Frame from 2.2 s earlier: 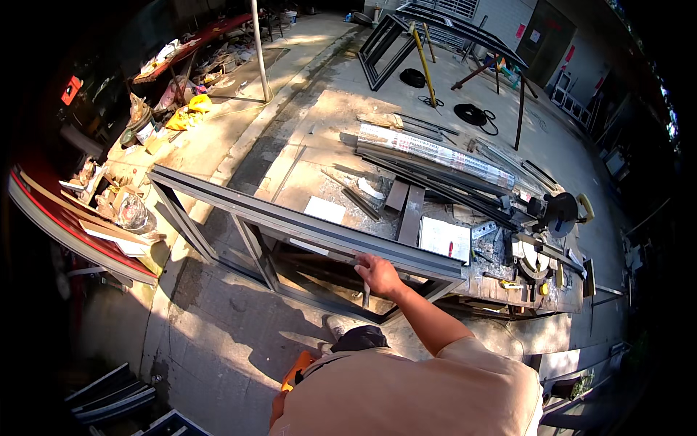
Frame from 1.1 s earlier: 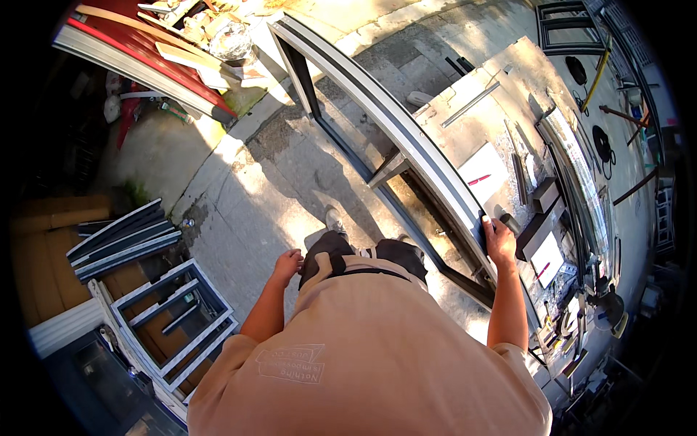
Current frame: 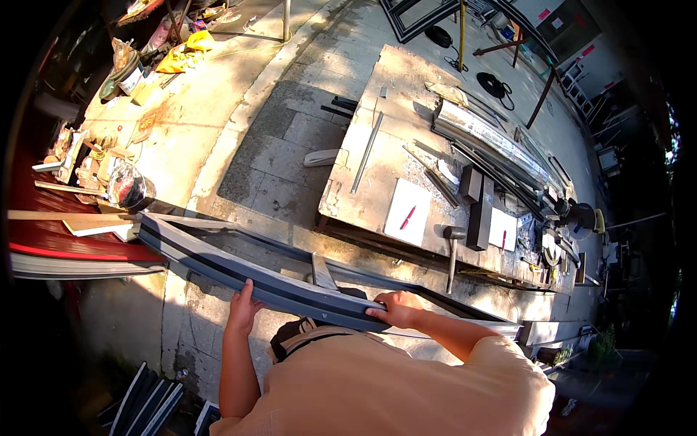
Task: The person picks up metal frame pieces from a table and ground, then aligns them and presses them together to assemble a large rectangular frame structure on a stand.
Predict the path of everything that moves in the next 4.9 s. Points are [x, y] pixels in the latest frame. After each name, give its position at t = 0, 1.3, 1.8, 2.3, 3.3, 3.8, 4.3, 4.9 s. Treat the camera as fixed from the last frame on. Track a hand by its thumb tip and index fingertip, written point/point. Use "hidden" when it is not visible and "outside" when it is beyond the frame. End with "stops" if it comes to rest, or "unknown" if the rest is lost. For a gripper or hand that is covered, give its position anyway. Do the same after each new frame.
gray aluminum window frame with center bar: [320, 278] [331, 276] [328, 264] [343, 228] [324, 268] [296, 258] [257, 254] [250, 192]
orange plastic stool: [358, 360] [358, 360] [358, 360] [358, 360] [304, 404] [262, 394] [198, 367] [157, 296]
left hand: [248, 280]/[255, 279] [378, 380]/[382, 379] [385, 373]/[384, 374] [369, 361]/[363, 356] [341, 400]/[320, 402] [307, 398]/[283, 393] [236, 379]/[223, 365] [175, 298]/[178, 314]
right hand: [368, 312]/[379, 305] [382, 258]/[389, 261] [395, 234]/[397, 236] [433, 228]/[426, 214] [388, 250]/[400, 249] [357, 264]/[364, 265] [311, 276]/[337, 284] [277, 211]/[302, 232]

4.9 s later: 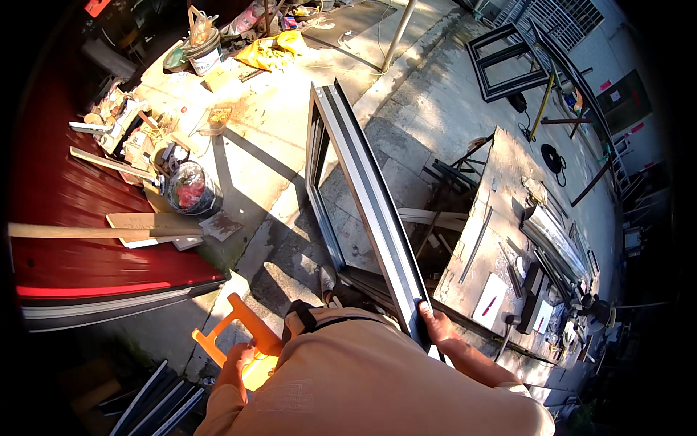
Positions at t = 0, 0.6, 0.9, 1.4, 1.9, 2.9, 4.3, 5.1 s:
gray aluminum window frame with center bar: [383, 272] [393, 194] [408, 159] [432, 107] [452, 76] [479, 53] [469, 6] outside
orange plastic stool: [242, 343] [236, 255] [242, 194] [292, 103] [333, 66] hidden outside outside
left hand: [253, 340]/[249, 351] [260, 260]/[253, 278] [264, 205]/[249, 219] [304, 113]/[287, 124] [346, 78]/[332, 85] [401, 46]/[391, 50] outside/[404, 1] outside
right hand: [422, 307]/[424, 318] [432, 212]/[427, 240] [441, 177]/[432, 201] [458, 116]/[446, 134] [472, 80]/[465, 92] [497, 54]/[494, 64] [479, 5]/[478, 11] outside/[474, 2]

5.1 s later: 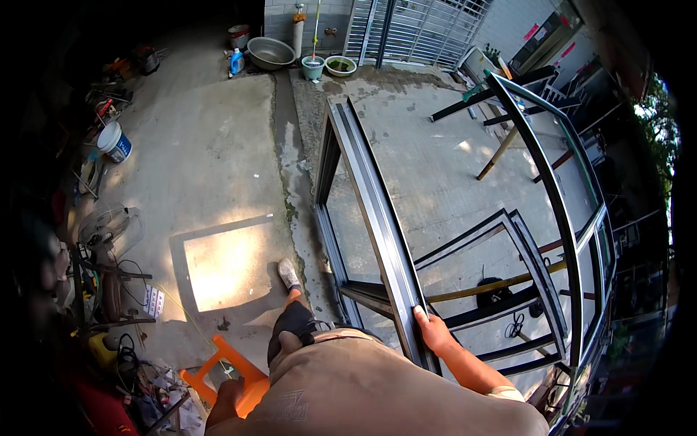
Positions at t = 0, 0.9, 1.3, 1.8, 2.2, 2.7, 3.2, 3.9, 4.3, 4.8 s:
gray aluminum window frame with center bar: [372, 294] [334, 107] [311, 51] [326, 16] [350, 10] [382, 10] [421, 11] [438, 22] [440, 28] [433, 32]
orange plastic stool: [229, 379] [189, 206] [206, 173] [228, 122] [267, 108] [305, 95] [361, 83] [410, 66] [423, 67] [422, 62]
left hand: [240, 378]/[236, 387] [197, 196]/[189, 216] [219, 168]/[209, 186] [238, 112]/[226, 127] [274, 102]/[265, 116] [318, 93]/[309, 103] [371, 83]/[364, 89] [407, 63]/[407, 71] [421, 63]/[424, 72] [422, 59]/[424, 68]
right hand: [416, 308]/[414, 324] [352, 104]/[363, 130] [326, 46]/[337, 66] [332, 13]/[341, 30] [351, 6]/[359, 19] [387, 9]/[392, 19] [427, 11]/[431, 18] [450, 22]/[452, 26] [454, 29]/[455, 32] [446, 29]/[448, 33]

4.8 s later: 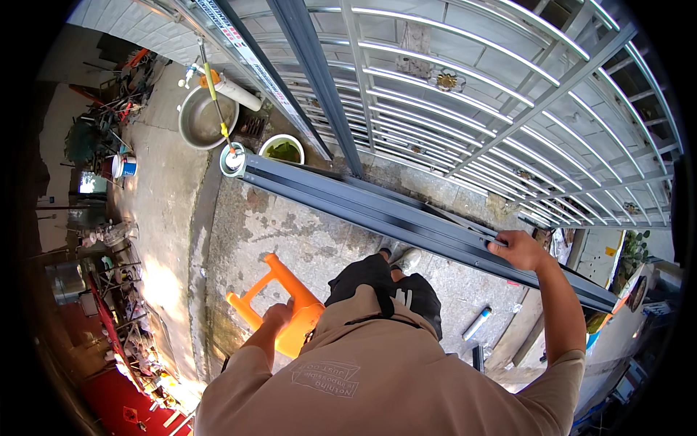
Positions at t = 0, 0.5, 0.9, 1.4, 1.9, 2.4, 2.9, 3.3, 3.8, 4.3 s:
gray aluminum window frame with center bar: [436, 227] [434, 207] [472, 232] [484, 225] [477, 216] [462, 211] [452, 206] [454, 209] [459, 235] [461, 236]
orange plastic stool: [281, 308] [287, 290] [285, 266] [279, 252] [299, 300] [303, 310] [280, 274] [273, 243] [282, 254] [288, 265]
left hand: [291, 299]/[284, 313] [300, 280]/[293, 291] [295, 258]/[286, 274] [295, 249]/[287, 266] [306, 290]/[302, 304] [305, 298]/[306, 309] [288, 269]/[285, 275] [282, 243]/[277, 245] [282, 247]/[276, 249] [295, 261]/[289, 265]
right hand: [488, 248]/[499, 248] [496, 220]/[510, 215] [488, 210]/[506, 204] [494, 183]/[504, 185] [504, 177]/[513, 177] [507, 178]/[518, 178] [512, 185]/[524, 184] [507, 200]/[520, 199] [555, 237]/[560, 234] [578, 273]/[584, 274]

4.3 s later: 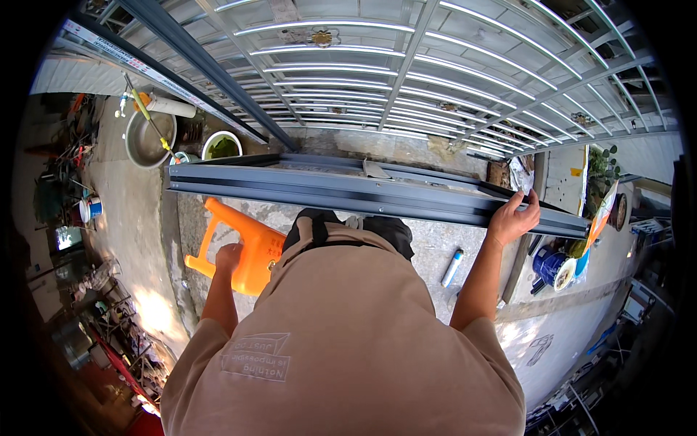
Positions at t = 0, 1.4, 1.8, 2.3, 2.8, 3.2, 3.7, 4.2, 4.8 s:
gray aluminum window frame with center bar: [379, 179] [374, 177] [363, 179] [365, 175] [372, 174] [375, 172] [370, 182] [386, 160] [417, 116]
orange plastic stool: [237, 249] [268, 282] [277, 299] [276, 291] [275, 284] [287, 293] [312, 294] [378, 297] [404, 288]
left hand: [241, 243]/[239, 249] [281, 288]/[279, 290] [296, 304]/[289, 302] [301, 305]/[288, 297] [303, 309]/[282, 293] [311, 310]/[289, 298] [341, 313]/[322, 304] [394, 311]/[382, 296] [408, 298]/[403, 285]
right hand: [523, 192]/[532, 192] [511, 174]/[517, 173] [464, 161]/[469, 158] [466, 156]/[472, 154] [472, 154]/[479, 150] [465, 151]/[477, 144] [448, 163]/[462, 142] [482, 149]/[487, 130] [555, 126]/[553, 104]

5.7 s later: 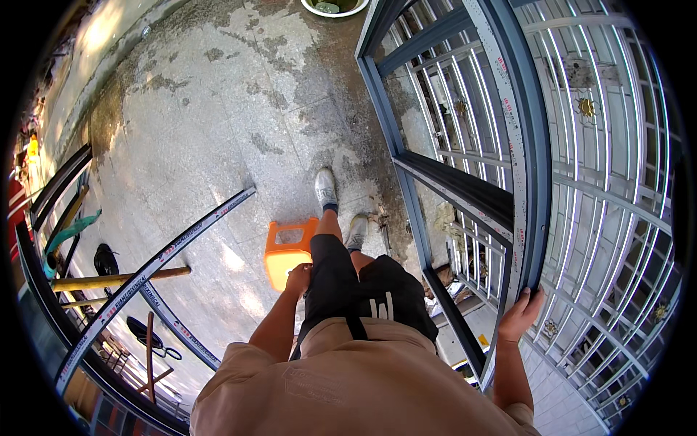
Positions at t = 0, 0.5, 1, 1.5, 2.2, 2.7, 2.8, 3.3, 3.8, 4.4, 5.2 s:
gray aluminum window frame with center bar: [457, 191] [469, 189] [500, 216] [496, 215] [506, 222] [499, 227] [495, 225] [463, 213] [450, 193] [449, 206] [440, 223]
left hand: [309, 267]/[310, 266] [272, 244]/[275, 243] [307, 284]/[306, 279] [323, 288]/[322, 284] [315, 298]/[315, 295] [340, 323]/[336, 315] [328, 326]/[325, 319] [318, 344]/[316, 337] [313, 341]/[313, 336] [311, 326]/[314, 321] [319, 323]/[324, 319]
right hand: [529, 291]/[535, 285] [532, 275]/[540, 270] [525, 272]/[540, 265] [534, 266]/[545, 260] [543, 254]/[551, 248] [541, 247]/[552, 236] [542, 244]/[552, 235] [538, 237]/[552, 229] [539, 217]/[549, 211] [529, 211]/[534, 212] [515, 196]/[523, 194]

